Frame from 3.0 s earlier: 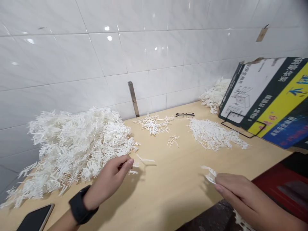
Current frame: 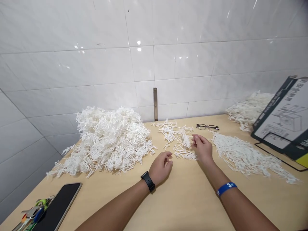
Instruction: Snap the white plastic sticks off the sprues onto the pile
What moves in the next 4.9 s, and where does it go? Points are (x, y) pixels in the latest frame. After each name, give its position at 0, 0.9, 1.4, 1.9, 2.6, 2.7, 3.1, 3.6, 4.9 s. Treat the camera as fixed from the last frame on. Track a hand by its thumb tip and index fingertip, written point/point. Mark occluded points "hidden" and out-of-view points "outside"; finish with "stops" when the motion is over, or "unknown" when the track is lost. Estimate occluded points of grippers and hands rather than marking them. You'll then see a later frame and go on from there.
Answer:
white plastic sprue with sticks: (186, 142) (166, 148) (167, 163) (172, 167) (166, 170) (165, 169) (170, 173) (169, 170) (180, 205)
left hand: (171, 162)/(172, 157) (167, 152)/(166, 148) (166, 152)/(167, 154) (169, 155)/(166, 164) (169, 155)/(166, 161) (164, 151)/(163, 158) (175, 161)/(172, 158) (172, 160)/(168, 167) (187, 192)/(181, 197)
right hand: (194, 136)/(192, 136) (170, 155)/(167, 154) (173, 154)/(169, 155) (176, 148)/(172, 158) (170, 157)/(172, 161) (170, 157)/(170, 160) (172, 155)/(172, 157) (176, 151)/(177, 154) (193, 191)/(196, 199)

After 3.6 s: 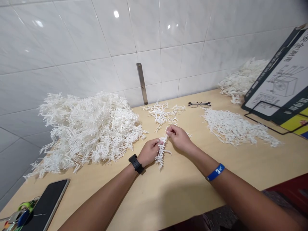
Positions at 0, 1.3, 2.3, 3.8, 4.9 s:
white plastic sprue with sticks: (161, 152) (173, 182) (173, 181) (170, 175) (168, 171)
left hand: (164, 142)/(159, 150) (179, 170)/(174, 175) (182, 168)/(175, 176) (178, 161)/(177, 166) (179, 160)/(176, 162)
right hand: (167, 133)/(169, 135) (185, 168)/(188, 175) (235, 153)/(232, 139) (190, 177)/(201, 188) (179, 172)/(179, 177)

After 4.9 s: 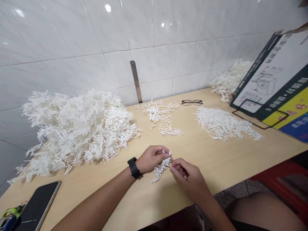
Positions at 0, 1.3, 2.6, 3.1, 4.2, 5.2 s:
white plastic sprue with sticks: (162, 167) (165, 172) (162, 169) (163, 169) (166, 174) (165, 169)
left hand: (172, 156)/(170, 158) (174, 165)/(171, 166) (172, 162)/(169, 162) (175, 163)/(172, 163) (173, 166)/(170, 167) (176, 163)/(171, 163)
right hand: (172, 167)/(172, 172) (173, 169)/(182, 178) (196, 152)/(197, 143) (171, 168)/(180, 178) (174, 169)/(178, 180) (171, 164)/(179, 177)

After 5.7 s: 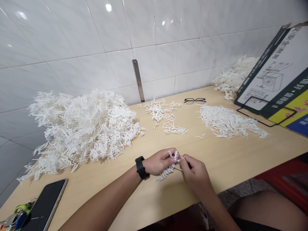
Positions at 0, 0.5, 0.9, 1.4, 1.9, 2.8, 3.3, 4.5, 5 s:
white plastic sprue with sticks: (169, 167) (165, 163) (165, 163) (166, 162) (169, 166) (177, 162) (180, 162) (181, 160) (183, 162)
left hand: (179, 160)/(176, 162) (175, 155)/(172, 157) (175, 153)/(171, 154) (175, 152)/(172, 153) (178, 155)/(175, 155) (178, 159)/(177, 154) (183, 160)/(178, 164) (182, 159)/(175, 161) (181, 163)/(175, 163)
right hand: (180, 158)/(187, 171) (210, 143)/(213, 151) (199, 143)/(192, 140) (207, 146)/(200, 140) (176, 165)/(180, 166) (181, 158)/(177, 160) (182, 158)/(181, 164) (190, 153)/(189, 161) (196, 154)/(194, 159)

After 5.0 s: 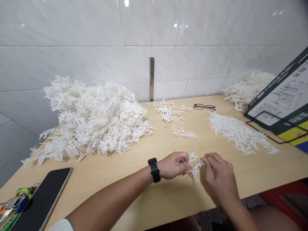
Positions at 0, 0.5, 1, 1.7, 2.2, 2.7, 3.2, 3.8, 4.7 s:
white plastic sprue with sticks: (194, 166) (192, 165) (191, 166) (194, 166) (190, 159) (188, 154) (188, 153) (189, 159) (186, 160)
left hand: (197, 167)/(186, 166) (193, 163)/(184, 163) (196, 164)/(186, 165) (195, 165)/(188, 168) (193, 155)/(184, 159) (189, 149)/(181, 154) (190, 150)/(183, 154) (193, 156)/(190, 163) (190, 157)/(188, 166)
right hand: (209, 161)/(206, 165) (246, 149)/(240, 147) (198, 166)/(202, 176) (202, 159)/(212, 174) (207, 161)/(213, 177) (243, 179)/(240, 195) (218, 164)/(212, 164) (193, 165)/(198, 177) (191, 171)/(198, 182)

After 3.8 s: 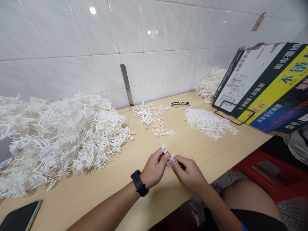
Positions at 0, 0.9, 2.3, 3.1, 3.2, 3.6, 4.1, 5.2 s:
white plastic sprue with sticks: (168, 157) (165, 159) (165, 154) (156, 150) (159, 151) (162, 154) (152, 146) (163, 153)
left hand: (169, 153)/(169, 161) (168, 154)/(168, 163) (170, 154)/(166, 160) (160, 144)/(157, 152) (162, 145)/(158, 153) (165, 149)/(160, 158) (158, 142)/(154, 151) (165, 150)/(160, 160)
right hand: (172, 162)/(178, 171) (171, 168)/(178, 177) (163, 165)/(172, 171) (171, 167)/(179, 179) (171, 167)/(180, 178) (161, 170)/(172, 173) (167, 174)/(178, 184) (168, 167)/(175, 176)

